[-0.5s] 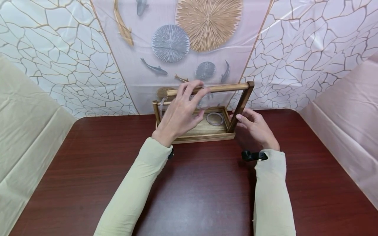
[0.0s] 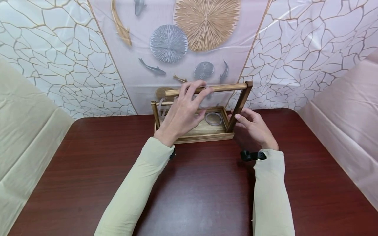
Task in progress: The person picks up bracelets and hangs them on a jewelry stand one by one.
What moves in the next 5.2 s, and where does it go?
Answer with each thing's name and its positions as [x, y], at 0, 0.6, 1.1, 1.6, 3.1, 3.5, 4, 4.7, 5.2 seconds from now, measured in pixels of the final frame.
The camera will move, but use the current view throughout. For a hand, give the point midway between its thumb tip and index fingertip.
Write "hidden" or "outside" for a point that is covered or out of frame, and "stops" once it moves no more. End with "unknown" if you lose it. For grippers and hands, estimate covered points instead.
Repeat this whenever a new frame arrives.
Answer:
pale translucent bangle: [203, 96] [208, 96] [212, 95] [217, 95] [225, 95] stops
left hand: [212, 100] [216, 99] [219, 99] [223, 99] [231, 98] [229, 99] [223, 101] [220, 110] [219, 116]

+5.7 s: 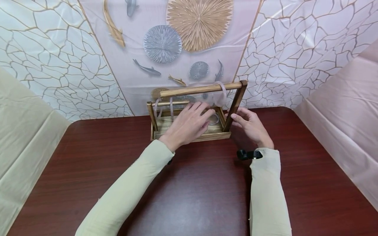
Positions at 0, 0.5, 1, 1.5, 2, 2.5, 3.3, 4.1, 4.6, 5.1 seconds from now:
left hand: [214, 117] [218, 117] [220, 120] [222, 118] [222, 120] [222, 125] [223, 122] stops

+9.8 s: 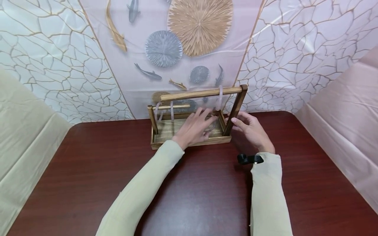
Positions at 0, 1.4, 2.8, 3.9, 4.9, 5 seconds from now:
pale translucent bangle: [208, 123] [204, 124] [199, 124] [194, 122] [186, 117] [186, 117]
left hand: [216, 125] [212, 127] [206, 126] [202, 124] [195, 119] [195, 118]

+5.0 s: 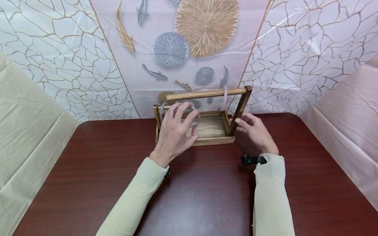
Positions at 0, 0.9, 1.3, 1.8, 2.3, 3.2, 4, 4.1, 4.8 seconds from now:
pale translucent bangle: [191, 117] [186, 113] [182, 110] [179, 108] [178, 105] [180, 102] [186, 100] [187, 100] [194, 100]
left hand: [200, 118] [194, 114] [190, 111] [189, 109] [186, 106] [189, 103] [196, 101] [197, 101] [203, 102]

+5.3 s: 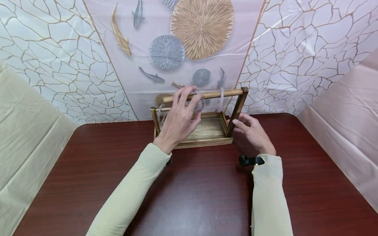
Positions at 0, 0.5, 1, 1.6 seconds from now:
pale translucent bangle: [195, 102] [199, 102] [202, 101] [204, 101]
left hand: [204, 104] [207, 104] [209, 103] [212, 103]

